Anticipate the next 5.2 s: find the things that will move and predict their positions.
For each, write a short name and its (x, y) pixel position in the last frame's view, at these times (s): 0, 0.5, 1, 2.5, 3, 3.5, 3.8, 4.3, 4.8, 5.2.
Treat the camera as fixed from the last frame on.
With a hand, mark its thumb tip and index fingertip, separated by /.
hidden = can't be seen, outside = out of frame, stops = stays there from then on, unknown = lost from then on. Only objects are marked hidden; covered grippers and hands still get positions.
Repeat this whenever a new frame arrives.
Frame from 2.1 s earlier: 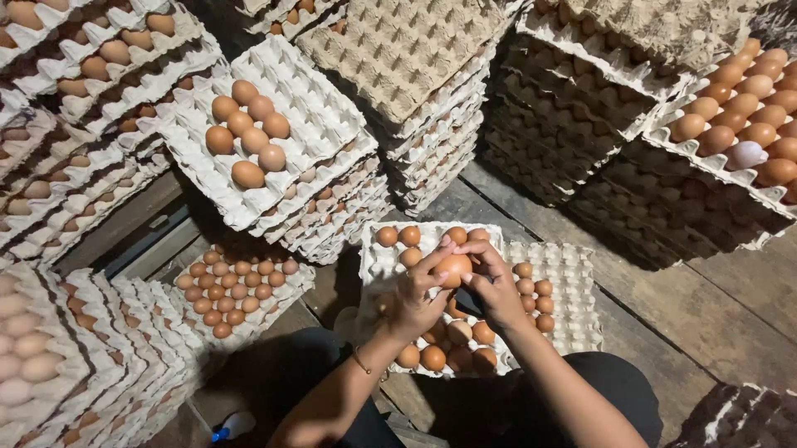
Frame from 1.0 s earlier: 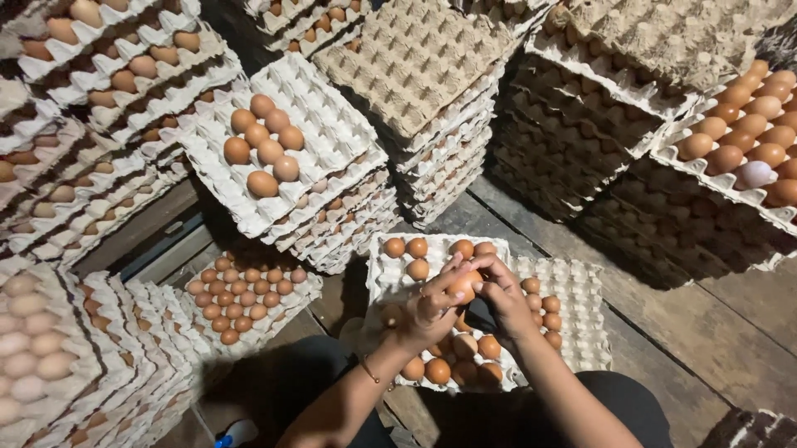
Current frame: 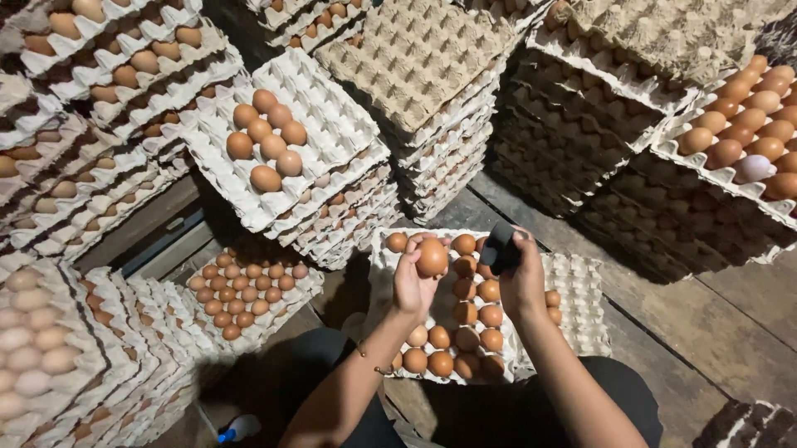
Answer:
brown egg: (431, 258) (425, 254) (425, 262) (434, 277) (426, 280) (428, 277) (419, 272) (412, 278) (415, 279) (430, 265)
dark grey scouring pad: (499, 248) (442, 254) (439, 257) (462, 248) (462, 247) (465, 249) (432, 269) (425, 276) (430, 275) (460, 247)
left hand: (418, 250)/(431, 236) (415, 242)/(434, 234) (417, 244)/(435, 248) (408, 256)/(442, 252) (410, 248)/(435, 262) (420, 252)/(436, 257) (421, 239)/(437, 252) (389, 251)/(421, 251) (399, 246)/(429, 251) (422, 242)/(438, 245)
right hand: (513, 234)/(502, 225) (442, 274)/(441, 261) (436, 267)/(438, 266) (467, 243)/(467, 244) (469, 243)/(469, 241) (460, 257)/(462, 252) (430, 287)/(434, 281) (425, 299)/(425, 295) (428, 298)/(430, 290) (466, 256)/(466, 237)

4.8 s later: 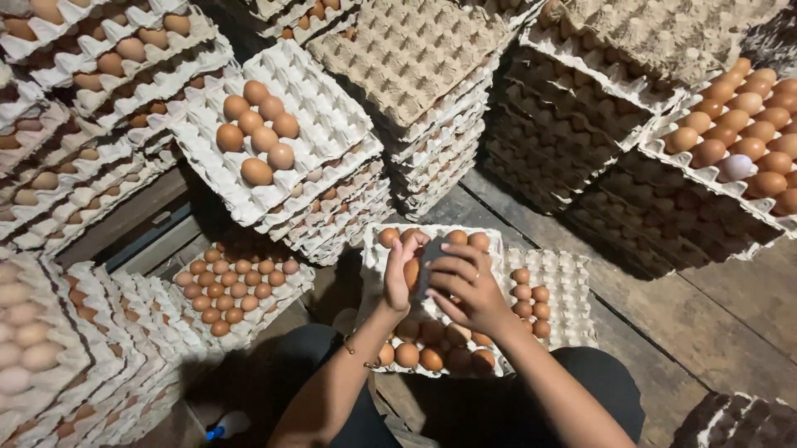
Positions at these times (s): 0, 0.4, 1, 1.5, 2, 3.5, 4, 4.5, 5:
brown egg: (412, 271) (427, 257) (416, 238) (416, 255) hidden (422, 254) (420, 261) stops
dark grey scouring pad: (428, 266) (459, 238) (436, 265) (426, 259) (420, 258) (428, 264) (450, 251) (456, 244) (447, 247)
left hand: (396, 238)/(426, 244) (419, 234)/(435, 238) (418, 236)/(418, 234) (410, 233)/(426, 237) (403, 233)/(431, 238) (406, 233)/(424, 236) (409, 234)/(432, 243) (418, 250)/(430, 246) (410, 254)/(428, 246)
right hand: (427, 289)/(429, 281) (464, 247)/(465, 229) (436, 277)/(436, 267) (432, 271)/(432, 255) (433, 277)/(421, 265) (439, 280)/(427, 264) (459, 258)/(451, 241) (466, 256)/(462, 233) (458, 260)/(447, 244)

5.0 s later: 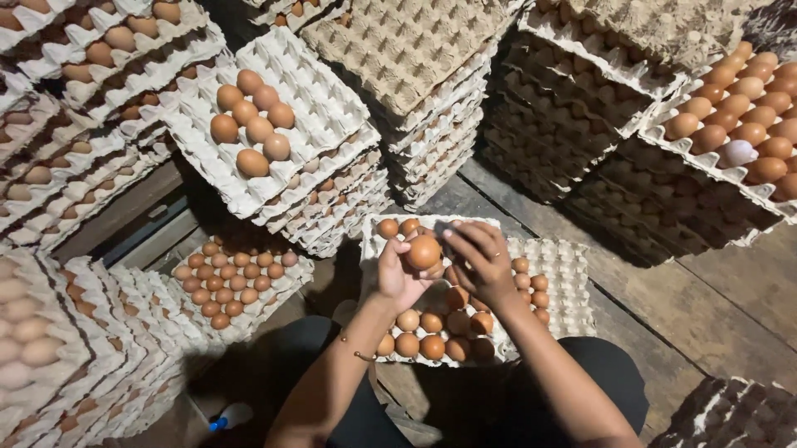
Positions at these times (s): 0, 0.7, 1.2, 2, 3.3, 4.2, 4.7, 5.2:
brown egg: (422, 253) (424, 247) (434, 259) (434, 286) (425, 255) (548, 260) (537, 265) (538, 266)
dark grey scouring pad: (446, 238) (444, 240) (426, 278) (436, 266) (465, 263) (547, 281) (533, 285) (519, 281)
left hand: (409, 245)/(427, 237) (420, 225)/(425, 230) (426, 244)/(421, 250) (413, 247)/(440, 244) (416, 227)/(430, 237) (453, 252)/(447, 241) (426, 269)/(409, 250) (404, 278)/(391, 254)
right hand: (457, 250)/(446, 235) (454, 255)/(448, 230) (431, 289)/(419, 263) (449, 263)/(429, 263) (487, 263)/(468, 253) (552, 261)/(556, 262) (536, 267)/(541, 261) (533, 273)/(545, 258)

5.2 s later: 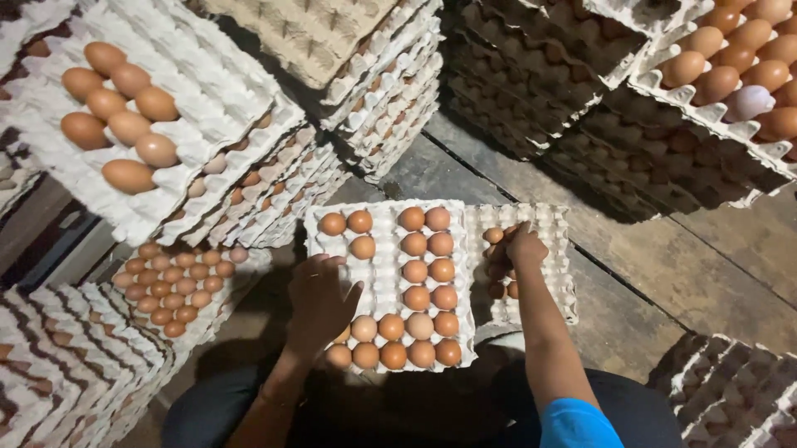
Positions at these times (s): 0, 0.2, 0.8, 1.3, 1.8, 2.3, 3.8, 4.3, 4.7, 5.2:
dark grey scouring pad: (501, 253) (495, 256) (472, 271) (435, 294) (378, 310) (373, 284) (374, 286) (422, 276) (401, 307) (425, 277)
pale tan egg: hidden hidden (344, 311) (343, 289) (376, 268) hidden (354, 248) (388, 290) (391, 289) (396, 288)
left hand: (361, 286)/(341, 261) (352, 293)/(333, 269) (350, 321)/(345, 297) (330, 274)/(348, 273) (359, 257)/(375, 263) (358, 232)/(369, 240) (325, 227)/(369, 224) (389, 265)/(379, 254) (372, 257)/(374, 253) (381, 256)/(388, 251)
right hand: (515, 244)/(529, 225) (509, 222)/(514, 222) (363, 298)/(378, 295) (439, 270)/(430, 278) (361, 321)/(373, 260) (360, 307)/(349, 246) (390, 291)/(376, 264) (417, 256)/(415, 253) (374, 304)/(375, 269) (421, 254)/(416, 285)

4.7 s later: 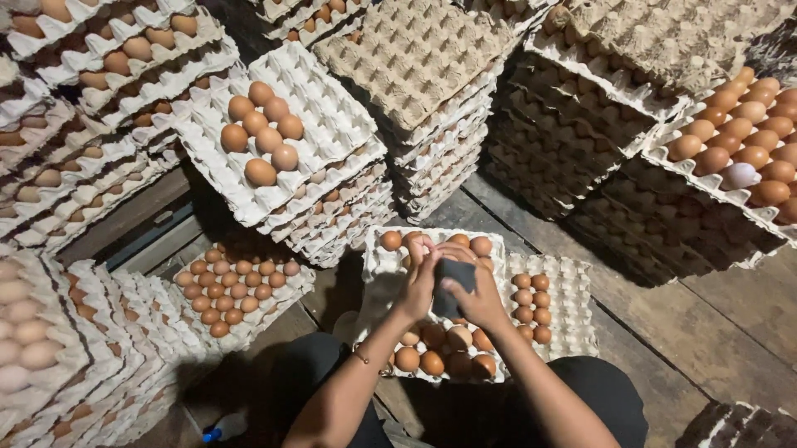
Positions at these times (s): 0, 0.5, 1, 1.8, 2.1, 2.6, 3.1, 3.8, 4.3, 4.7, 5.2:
dark grey scouring pad: (452, 286) (470, 270) (472, 269) (470, 269) (470, 269) (479, 262) (480, 270) (462, 282) (471, 276) (459, 285) (469, 276)
left hand: (428, 251)/(430, 250) (436, 251)/(440, 251) (435, 254)/(446, 250) (420, 258)/(439, 251) (422, 263)/(439, 255) (427, 252)/(445, 247) (441, 267)/(459, 260) (427, 256)/(441, 245) (444, 261)/(453, 260) (424, 267)/(448, 256) (433, 265)/(457, 254)
right hand: (433, 278)/(432, 257) (468, 251)/(461, 277) (466, 249)/(465, 279) (462, 248)/(462, 278) (466, 250)/(460, 279) (481, 228)/(445, 239) (472, 241)/(463, 267) (437, 258)/(441, 263) (460, 256)/(462, 275) (435, 273)/(442, 239) (455, 258)/(459, 269)

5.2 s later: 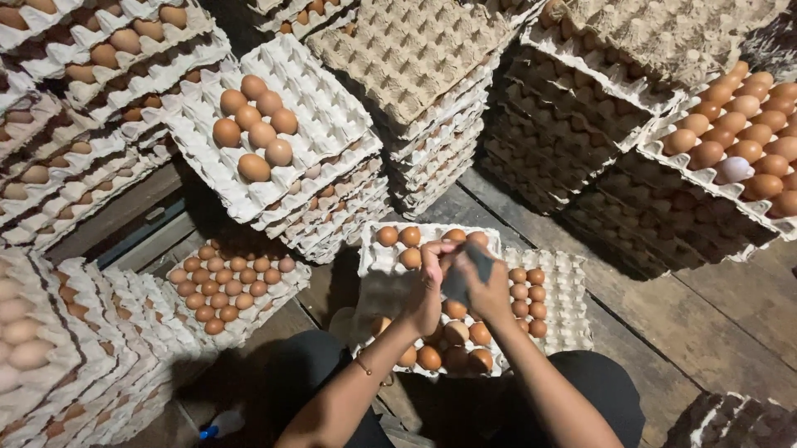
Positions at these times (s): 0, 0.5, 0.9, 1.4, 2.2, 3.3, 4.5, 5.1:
dark grey scouring pad: (467, 271) (493, 257) (479, 267) (488, 262) (486, 268) (470, 278) (488, 266) (498, 261)
left hand: (431, 260)/(455, 249) (473, 283)/(472, 243) (452, 278)/(463, 236) (464, 297)/(467, 245) (459, 285)/(461, 252) (457, 278)/(458, 262) (472, 285)/(467, 245) (467, 284)/(460, 264)
right hand: (453, 253)/(457, 264) (488, 232)/(477, 242) (460, 244)/(464, 260) (475, 242)/(471, 254) (456, 232)/(466, 241) (451, 266)/(452, 247) (478, 238)/(473, 247) (491, 233)/(485, 252)

